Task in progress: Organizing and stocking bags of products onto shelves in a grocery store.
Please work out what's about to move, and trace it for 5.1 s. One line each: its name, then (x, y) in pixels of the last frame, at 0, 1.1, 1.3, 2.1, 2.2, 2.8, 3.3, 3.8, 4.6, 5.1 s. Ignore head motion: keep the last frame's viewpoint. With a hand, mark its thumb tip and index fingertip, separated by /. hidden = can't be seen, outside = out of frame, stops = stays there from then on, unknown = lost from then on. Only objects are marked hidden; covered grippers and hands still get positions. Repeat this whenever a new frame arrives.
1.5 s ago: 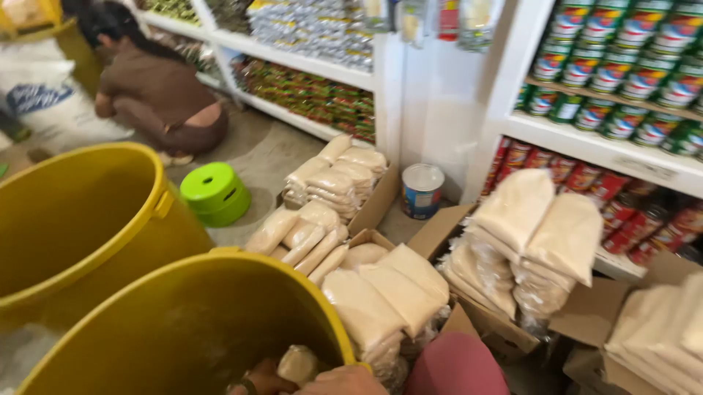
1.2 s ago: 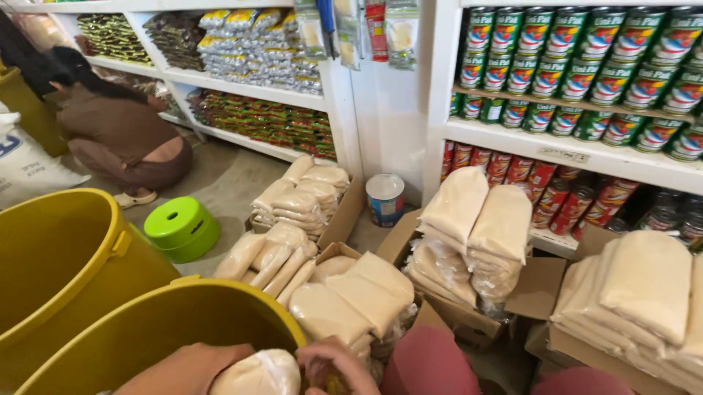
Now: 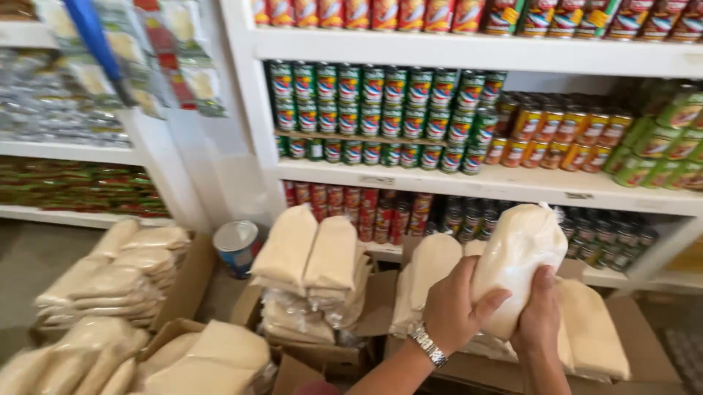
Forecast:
clear bag of pale sugar: (517, 264) (553, 268) (585, 298) (546, 308) (545, 305) (539, 299) (545, 302) (550, 297) (563, 297) (563, 293)
left hand: (509, 294)/(485, 267) (488, 289)/(481, 266) (480, 297)/(480, 272) (482, 337)/(496, 306) (478, 336)/(496, 308) (501, 337)/(502, 301) (523, 334)/(509, 283) (507, 335)/(522, 292) (517, 353)/(522, 286) (521, 339)/(510, 282)
right hand: (553, 272)/(528, 260) (577, 284)/(585, 268) (619, 303)/(613, 294) (566, 304)/(559, 302) (566, 300)/(562, 297) (555, 298)/(576, 288) (534, 275)/(556, 263) (554, 282)/(563, 272) (549, 285)/(556, 282) (537, 287)/(567, 269)

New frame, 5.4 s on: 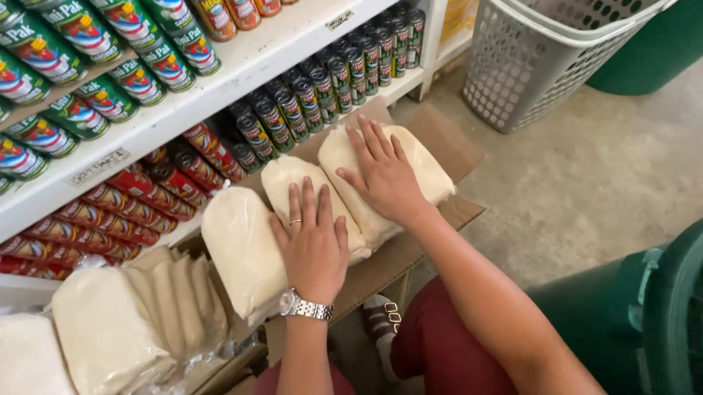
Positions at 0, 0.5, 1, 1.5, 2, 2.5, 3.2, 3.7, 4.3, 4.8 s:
clear bag of pale sugar: (360, 184) (362, 179) (365, 182) (369, 180) (413, 154) (427, 154) stops
clear bag of pale sugar: (305, 203) (305, 203) (305, 203) (305, 203) (305, 203) (319, 193) (367, 179) (381, 179) stops
clear bag of pale sugar: (243, 249) (243, 249) (243, 249) (243, 249) (243, 249) (243, 249) (243, 249) (246, 217) (300, 206) (302, 245)
left hand: (342, 220)/(322, 187) (320, 208)/(296, 176) (300, 223)/(271, 197) (362, 254)/(310, 185) (346, 261)/(317, 191) (343, 247)/(329, 185) (324, 219)/(286, 181) (244, 226)/(211, 192) (314, 196)/(299, 166) (244, 246)/(229, 213)
right hand: (340, 173)/(353, 127) (328, 182)/(333, 137) (331, 184)/(335, 139) (357, 184)/(379, 116) (382, 163)/(398, 112) (329, 166)/(339, 139) (346, 157)/(353, 118) (261, 225)/(259, 182) (314, 189)/(304, 152) (268, 245)/(249, 210)

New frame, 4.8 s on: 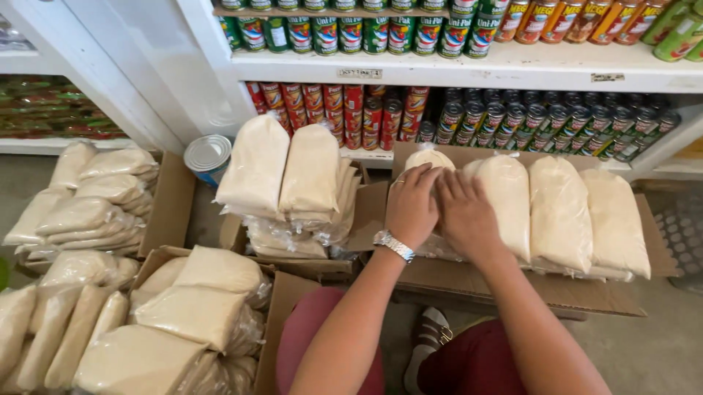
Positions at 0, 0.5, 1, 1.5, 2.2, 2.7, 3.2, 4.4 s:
clear bag of pale sugar: (310, 170) (312, 170) (320, 170) (435, 185) (443, 198) (452, 198) (452, 198) hidden
clear bag of pale sugar: (254, 167) (259, 158) (260, 159) (266, 171) (266, 171) (267, 172) (313, 175) (459, 191)
left hand: (429, 195)/(439, 167) (273, 181)/(248, 153) (298, 190)/(288, 161) (426, 200)/(405, 169) (398, 195)/(393, 169) (275, 186)/(231, 183) (313, 181)/(286, 180) (450, 222)/(436, 188)
right hand: (438, 207)/(443, 176) (328, 194)/(346, 165) (327, 176)/(348, 146) (439, 192)/(450, 160) (450, 201)/(443, 181) (367, 217)/(361, 200) (331, 184)/(334, 178) (460, 165)/(483, 134)

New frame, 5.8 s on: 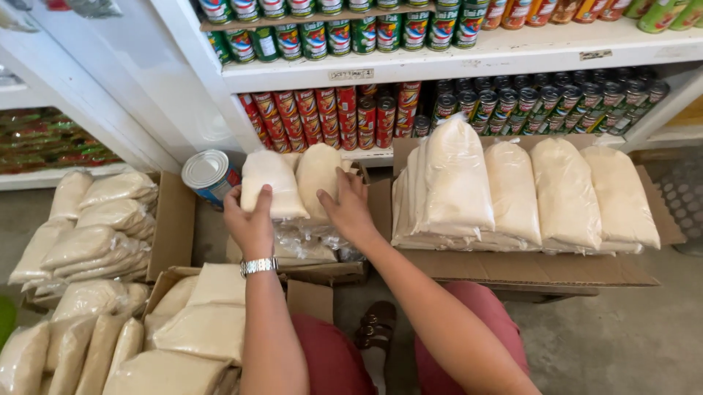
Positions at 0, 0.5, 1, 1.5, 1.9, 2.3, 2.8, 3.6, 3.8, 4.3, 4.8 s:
clear bag of pale sugar: (271, 184) (403, 144) (532, 169) (512, 169) (528, 177) stops
clear bag of pale sugar: (319, 176) (319, 176) (319, 176) (319, 176) (327, 177) (323, 174) (328, 165) (601, 171) (596, 189) (591, 187) (593, 174)
left hand: (270, 187)/(249, 187) (392, 186)/(364, 163) (513, 216)/(516, 184) (496, 219)/(509, 172) (369, 179)/(332, 150) (346, 205)/(294, 166) (345, 185)/(296, 165) (564, 232)/(574, 214) (571, 233)/(575, 206) (554, 225)/(560, 195) (500, 231)/(518, 193)
right hand: (319, 196)/(342, 169) (402, 149)/(401, 140) (545, 155)/(533, 157) (527, 158)/(538, 130) (475, 156)/(473, 126) (357, 199)/(361, 171) (349, 186)/(341, 182) (646, 173)/(620, 169) (640, 183)/(617, 183) (592, 185)/(604, 154) (569, 176)/(576, 147)

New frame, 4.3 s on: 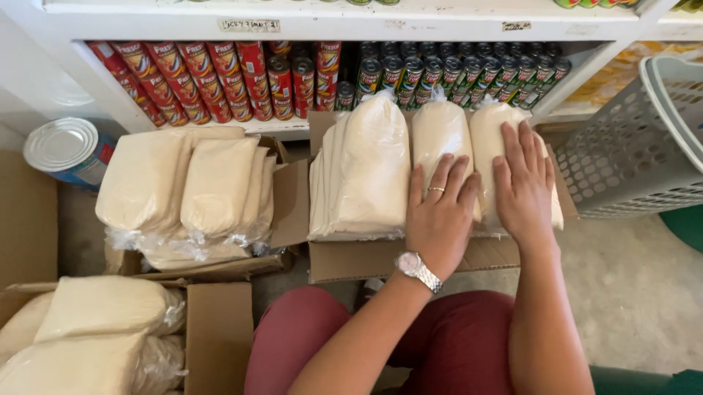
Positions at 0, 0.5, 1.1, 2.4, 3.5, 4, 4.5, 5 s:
clear bag of pale sugar: hidden hidden hidden outside hidden hidden (166, 376) (533, 200)
left hand: (469, 207)/(474, 175) (413, 221)/(430, 177) (316, 237)/(308, 203) outside unknown
right hand: (506, 159)/(518, 124) (484, 153)/(492, 117) (344, 183)/(343, 124) outside outside unknown

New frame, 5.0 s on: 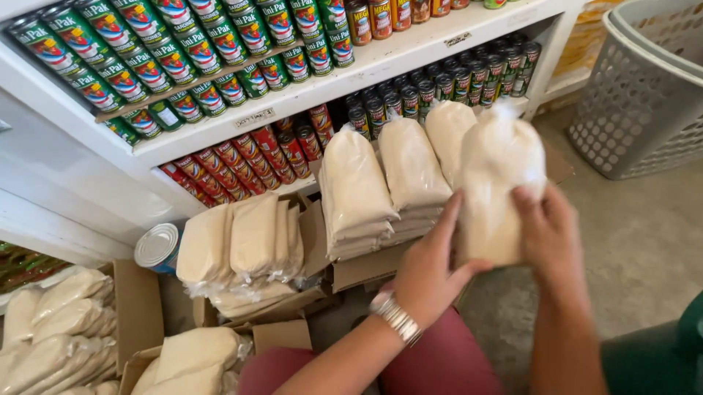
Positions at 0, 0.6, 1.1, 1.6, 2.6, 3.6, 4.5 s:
clear bag of pale sugar: (450, 134) (450, 134) (450, 134) (450, 134) (450, 134) (450, 134) (447, 164)
clear bag of pale sugar: (500, 187) (512, 150) (502, 142) (524, 166) (570, 217) stops
left hand: (490, 266)/(453, 189) (516, 188)/(500, 159) (443, 214)/(434, 183) (170, 288)/(147, 273) (231, 240)/(220, 227) (448, 226)/(452, 197) (453, 226)/(448, 204)
right hand: (516, 190)/(508, 188) (528, 133)/(532, 140) (495, 142)/(512, 122) (229, 259)/(208, 239) (301, 262)/(284, 246) (501, 215)/(519, 182) (435, 182)/(470, 142)

